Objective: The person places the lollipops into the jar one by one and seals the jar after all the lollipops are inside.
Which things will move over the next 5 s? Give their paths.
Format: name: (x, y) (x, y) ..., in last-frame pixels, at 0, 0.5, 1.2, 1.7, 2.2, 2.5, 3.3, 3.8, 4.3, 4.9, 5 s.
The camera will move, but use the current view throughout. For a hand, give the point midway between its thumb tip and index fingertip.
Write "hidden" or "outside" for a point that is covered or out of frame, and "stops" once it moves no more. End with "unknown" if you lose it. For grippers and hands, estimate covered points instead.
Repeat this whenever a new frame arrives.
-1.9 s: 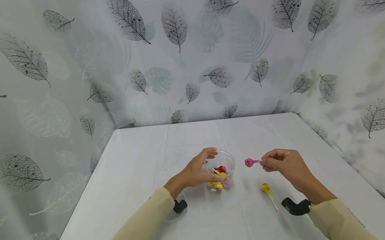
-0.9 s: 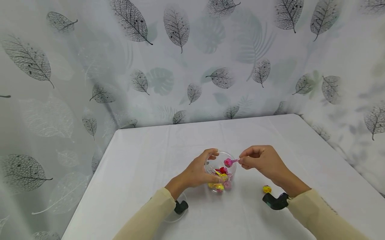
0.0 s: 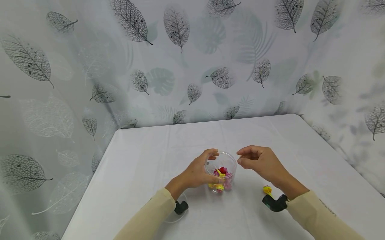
yellow lollipop: (268, 191) (268, 191) (268, 191) (268, 190) (267, 187) (266, 187) (262, 180) (260, 173) (255, 166) (249, 161) (247, 159)
right hand: (239, 158) (253, 163) (265, 181) (270, 193) (272, 187) (271, 186) (268, 179) (266, 172) (262, 166) (255, 160) (253, 159)

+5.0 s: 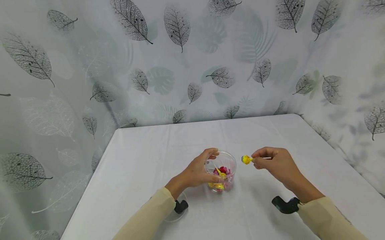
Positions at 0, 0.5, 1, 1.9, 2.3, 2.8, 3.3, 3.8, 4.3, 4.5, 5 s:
yellow lollipop: (247, 159) (237, 159) (231, 166) hidden hidden hidden hidden hidden hidden hidden hidden
clear plastic jar lid: (175, 208) (175, 208) (175, 208) (175, 208) (173, 203) (177, 191) (184, 168) (199, 156) (218, 158) (221, 158) (221, 160)
left hand: (223, 164) (224, 165) (222, 164) (199, 164) (183, 198) (186, 187) (189, 164) (198, 160) (216, 159) (219, 159) (220, 162)
right hand: (254, 159) (242, 158) (237, 160) (235, 154) (232, 154) (229, 155) (229, 159) (229, 161) stops

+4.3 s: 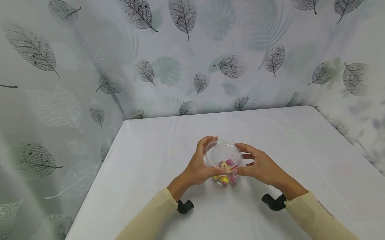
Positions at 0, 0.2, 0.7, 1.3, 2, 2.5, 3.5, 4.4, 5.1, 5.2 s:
right hand: (235, 157) (236, 156) (237, 158) (230, 157) (228, 157) (228, 157) (226, 158) (223, 155) (220, 155) (219, 155)

